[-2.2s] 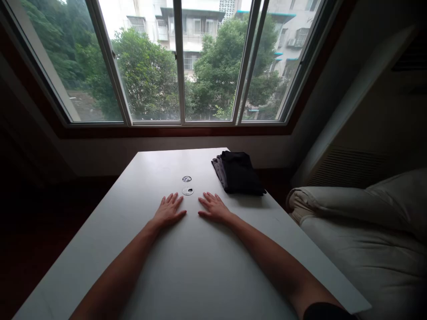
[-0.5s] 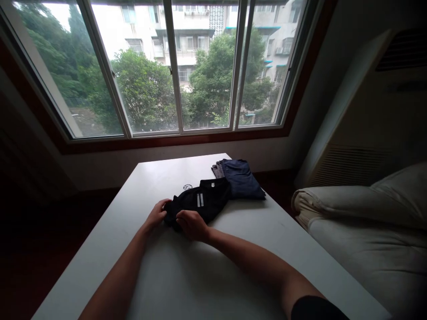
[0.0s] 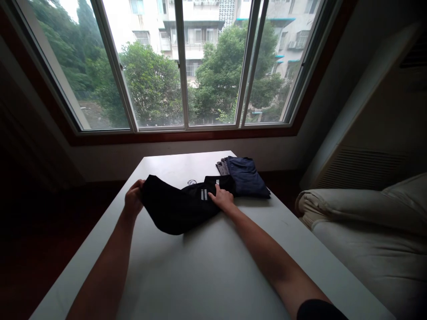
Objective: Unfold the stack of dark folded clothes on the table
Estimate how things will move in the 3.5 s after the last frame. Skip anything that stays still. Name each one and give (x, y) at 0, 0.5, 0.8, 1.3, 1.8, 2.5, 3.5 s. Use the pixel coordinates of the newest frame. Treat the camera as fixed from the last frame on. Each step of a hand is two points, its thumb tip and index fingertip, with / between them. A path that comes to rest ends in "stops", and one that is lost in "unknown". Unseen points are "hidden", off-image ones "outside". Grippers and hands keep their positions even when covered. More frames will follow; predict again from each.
black garment with white stripes: (183, 204) (180, 252) (186, 241) (139, 241) (120, 240) (106, 269) (139, 241)
navy blue garment: (247, 177) (247, 177) (247, 177) (246, 176) (248, 177) (192, 218) (193, 206)
left hand: (145, 192)/(143, 191) (190, 209)/(192, 207) (216, 232)/(214, 213) (147, 204)/(149, 197) (158, 232)/(159, 237) outside outside
right hand: (210, 193)/(217, 187) (203, 196)/(202, 189) (214, 186)/(209, 183) (231, 181)/(236, 177) (238, 174)/(237, 174) (184, 215)/(186, 217) (146, 177)/(146, 173)

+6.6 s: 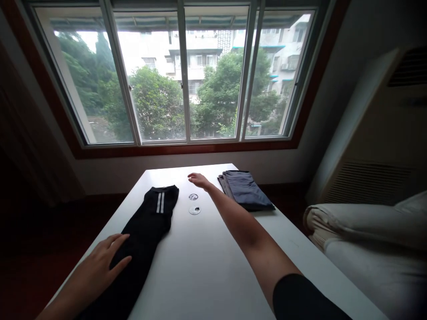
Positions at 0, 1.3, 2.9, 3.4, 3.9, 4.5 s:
black garment with white stripes: (137, 249) (159, 183) stops
slate blue garment: (247, 189) (193, 213) (127, 235) (133, 227) (135, 228) (129, 229)
gray garment: hidden (247, 191) (247, 191) (249, 190) (231, 203) (191, 231)
left hand: (128, 255)/(128, 237) (172, 226)/(175, 207) unknown
right hand: (190, 179)/(189, 176) (200, 211)/(198, 212) (181, 173)/(182, 170) (235, 189)/(238, 188) unknown

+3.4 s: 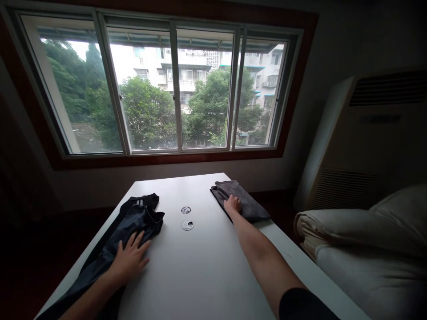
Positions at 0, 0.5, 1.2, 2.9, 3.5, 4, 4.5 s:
gray garment: (242, 201) (225, 215) (183, 251) (106, 265) (112, 264) stops
plain black garment: hidden (245, 206) (245, 206) (240, 205) hidden (150, 244) (128, 243)
left hand: (143, 259)/(149, 243) (138, 221)/(136, 215) (196, 280)/(202, 253) (117, 237)/(121, 217) (162, 236)/(167, 218) unknown

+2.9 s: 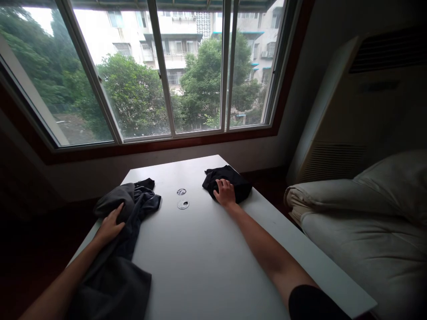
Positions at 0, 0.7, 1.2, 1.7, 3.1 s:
plain black garment: (228, 183) hidden (123, 220) (117, 223) (121, 231)
left hand: (121, 221)/(121, 203) (161, 217)/(165, 201) unknown
right hand: (215, 192)/(216, 182) (204, 191)/(201, 188) unknown

